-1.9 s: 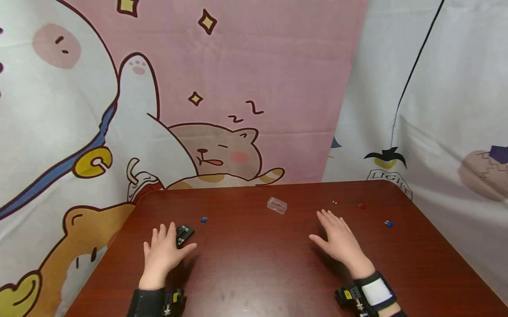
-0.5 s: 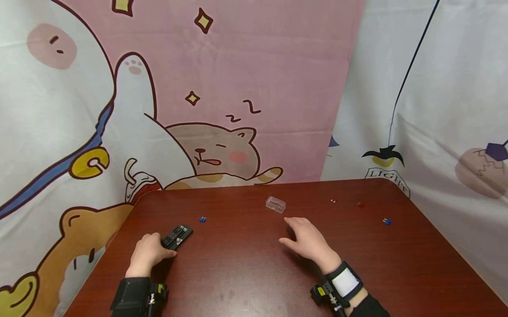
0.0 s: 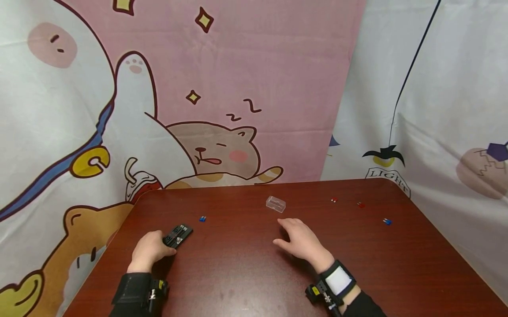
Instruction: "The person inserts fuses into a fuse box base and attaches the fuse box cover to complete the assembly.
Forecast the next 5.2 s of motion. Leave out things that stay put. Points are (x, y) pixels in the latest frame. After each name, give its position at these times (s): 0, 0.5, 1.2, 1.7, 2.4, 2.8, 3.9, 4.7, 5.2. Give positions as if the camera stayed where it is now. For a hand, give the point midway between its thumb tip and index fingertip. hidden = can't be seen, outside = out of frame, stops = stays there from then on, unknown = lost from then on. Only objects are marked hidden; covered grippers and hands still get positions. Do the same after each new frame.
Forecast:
black fuse box base: (177, 236) (184, 237) (220, 233) (247, 235) (266, 238) (273, 233) stops
left hand: (166, 249) (173, 248) (211, 243) (237, 244) (257, 245) (263, 238) stops
right hand: (276, 233) (271, 233) (267, 233) (267, 233) (276, 240) (283, 238) (283, 240) (286, 234) (309, 223)

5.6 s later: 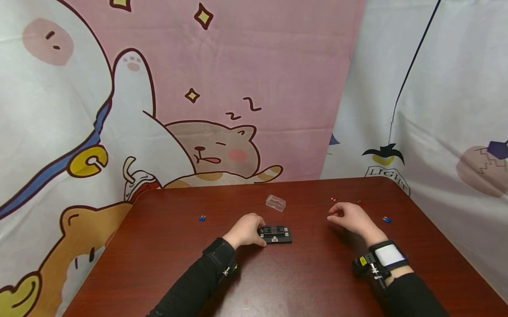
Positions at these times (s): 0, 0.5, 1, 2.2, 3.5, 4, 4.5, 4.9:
blue blade fuse: (387, 220) hidden hidden (388, 219) hidden hidden (382, 217) (368, 212)
right hand: (331, 218) (356, 214) (376, 214) (396, 223) unknown

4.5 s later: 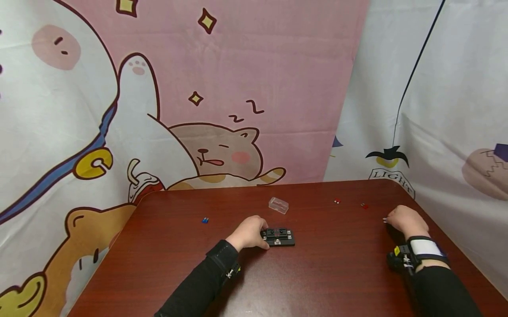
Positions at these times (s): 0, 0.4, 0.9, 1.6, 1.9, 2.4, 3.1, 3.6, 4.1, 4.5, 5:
blue blade fuse: (386, 220) (372, 215) (345, 212) (312, 210) (301, 213) (287, 219) (276, 225) (271, 227) stops
right hand: (393, 224) (379, 217) (349, 211) (313, 211) (301, 213) (287, 219) (276, 225) (271, 227) stops

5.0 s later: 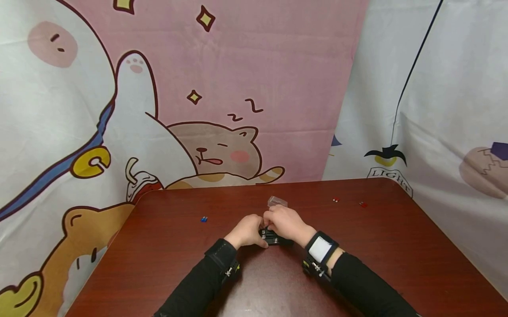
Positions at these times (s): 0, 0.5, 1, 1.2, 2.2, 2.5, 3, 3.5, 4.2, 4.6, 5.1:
right hand: (267, 229) (267, 229) (268, 230) (268, 230) (270, 227) (275, 226) (294, 219) (317, 208) (334, 198) (338, 197) (340, 199)

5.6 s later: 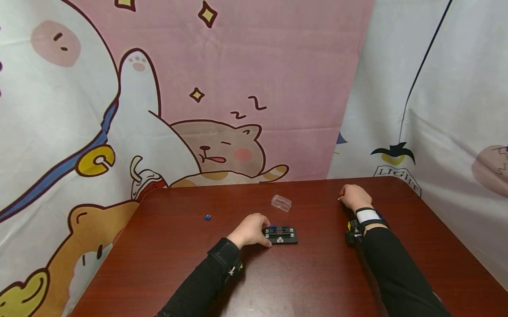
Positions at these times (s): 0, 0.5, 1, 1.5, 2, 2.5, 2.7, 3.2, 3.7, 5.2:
red blade fuse: (340, 199) (340, 199) (340, 198) (337, 197) (333, 199) (324, 202) (320, 203) (311, 207) (302, 211) (285, 225)
right hand: (343, 199) (343, 200) (345, 202) (341, 198) (334, 199) (326, 202) (321, 203) (312, 207) (301, 212) (285, 226)

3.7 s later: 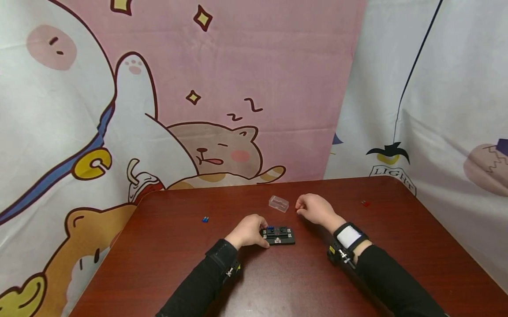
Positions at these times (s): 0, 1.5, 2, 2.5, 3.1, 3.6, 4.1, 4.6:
red blade fuse: (298, 211) (282, 225) stops
right hand: (298, 212) (282, 227) stops

